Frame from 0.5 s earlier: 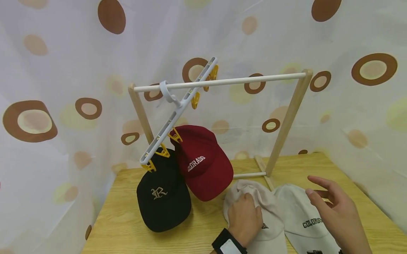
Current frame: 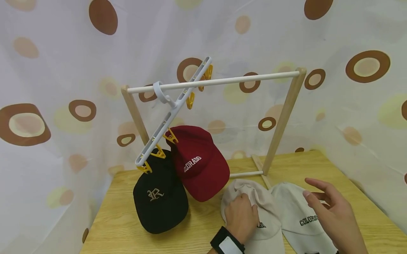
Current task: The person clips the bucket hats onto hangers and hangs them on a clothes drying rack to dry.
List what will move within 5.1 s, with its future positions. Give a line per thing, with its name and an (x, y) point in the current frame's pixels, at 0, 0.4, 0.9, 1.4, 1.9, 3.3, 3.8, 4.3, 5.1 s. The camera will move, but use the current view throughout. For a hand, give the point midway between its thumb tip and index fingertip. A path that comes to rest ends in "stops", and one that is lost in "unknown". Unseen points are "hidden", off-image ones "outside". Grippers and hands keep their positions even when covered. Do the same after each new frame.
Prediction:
beige Colorado cap: (258, 212) (258, 211) (258, 213) (267, 214) (270, 209) (257, 207) (252, 210) (249, 211) (247, 207)
left hand: (253, 202) (253, 203) (253, 208) (258, 201) (258, 199) (243, 205) (240, 209) stops
right hand: (304, 183) (300, 185) (302, 186) (298, 181) (299, 169) (230, 123) (207, 112) (202, 107) (193, 100)

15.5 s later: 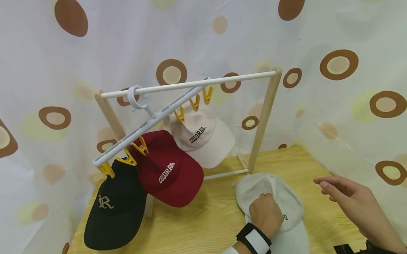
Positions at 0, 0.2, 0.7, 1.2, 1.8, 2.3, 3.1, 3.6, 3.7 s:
light gray Colorado cap: (276, 210) (273, 208) (260, 207) (237, 208) (214, 215) (207, 214) (190, 220) (170, 228) (167, 230)
left hand: (275, 202) (271, 201) (258, 196) (240, 194) (222, 198) (220, 200) (209, 217) (195, 233) (193, 234)
right hand: (317, 180) (309, 180) (293, 175) (274, 163) (249, 141) (227, 112) (212, 95) (209, 95) (209, 96)

